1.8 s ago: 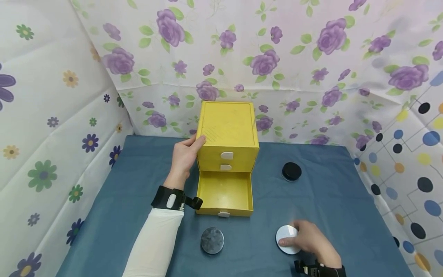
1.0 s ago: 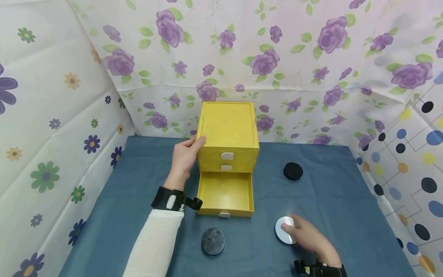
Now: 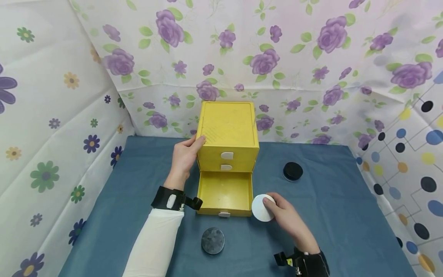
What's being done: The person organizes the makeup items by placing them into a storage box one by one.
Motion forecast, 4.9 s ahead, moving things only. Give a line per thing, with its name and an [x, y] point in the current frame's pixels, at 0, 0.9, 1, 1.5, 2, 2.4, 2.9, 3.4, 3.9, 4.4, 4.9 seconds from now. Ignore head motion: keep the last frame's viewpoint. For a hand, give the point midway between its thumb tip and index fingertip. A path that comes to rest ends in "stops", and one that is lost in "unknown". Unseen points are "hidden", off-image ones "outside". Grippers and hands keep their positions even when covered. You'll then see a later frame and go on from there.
white round compact: [263, 208] [230, 194] [227, 193] [215, 195] [212, 196] [211, 197] stops
right hand: [259, 196] [227, 184] [225, 184] [213, 185] [209, 186] [208, 186] [207, 186] [208, 186] [208, 187] [209, 187] [210, 182]

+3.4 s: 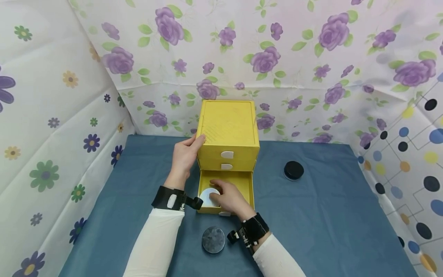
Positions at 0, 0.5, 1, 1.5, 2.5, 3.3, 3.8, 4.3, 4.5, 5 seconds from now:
right hand: [208, 186] [208, 186] [209, 186] [210, 182] [247, 168] [270, 169] [281, 168] [293, 164] [295, 162] [287, 162]

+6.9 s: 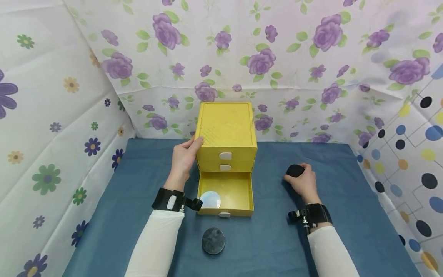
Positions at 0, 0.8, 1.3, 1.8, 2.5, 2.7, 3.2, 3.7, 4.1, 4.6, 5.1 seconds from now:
black round compact: [296, 171] [286, 178] [274, 177] [264, 177] [255, 178] [253, 179] [248, 181] [242, 185] [237, 189] [235, 194] [235, 197]
right hand: [289, 169] [279, 175] [267, 175] [257, 175] [247, 175] [244, 176] [239, 179] [235, 184] [231, 186] [229, 192] [229, 195]

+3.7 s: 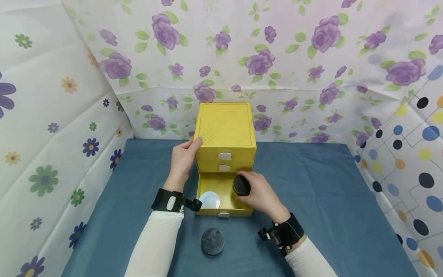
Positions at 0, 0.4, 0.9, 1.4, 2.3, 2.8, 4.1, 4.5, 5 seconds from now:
black round compact: [242, 185] [236, 189] [235, 195] [234, 197] [234, 198] stops
right hand: [234, 184] [230, 186] [228, 192] [228, 195] [229, 196] [230, 196] [228, 196] [230, 173] [253, 133]

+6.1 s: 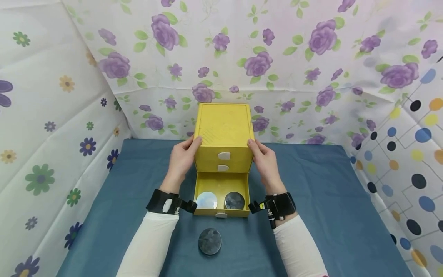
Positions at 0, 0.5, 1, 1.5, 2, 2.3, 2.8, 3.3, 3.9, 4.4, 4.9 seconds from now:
dark glossy round compact: [210, 241] [210, 241] [210, 241] [210, 241] [210, 242] [211, 242] [210, 241] [213, 227] [214, 191] [218, 187] [222, 184]
left hand: [197, 136] [188, 145] [200, 188] [215, 240] [215, 241] [215, 241] [215, 239] [219, 224] [217, 188] [221, 184] [224, 184]

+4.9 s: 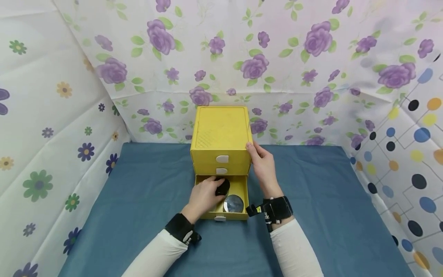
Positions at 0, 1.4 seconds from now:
left hand: [223, 187] [222, 217]

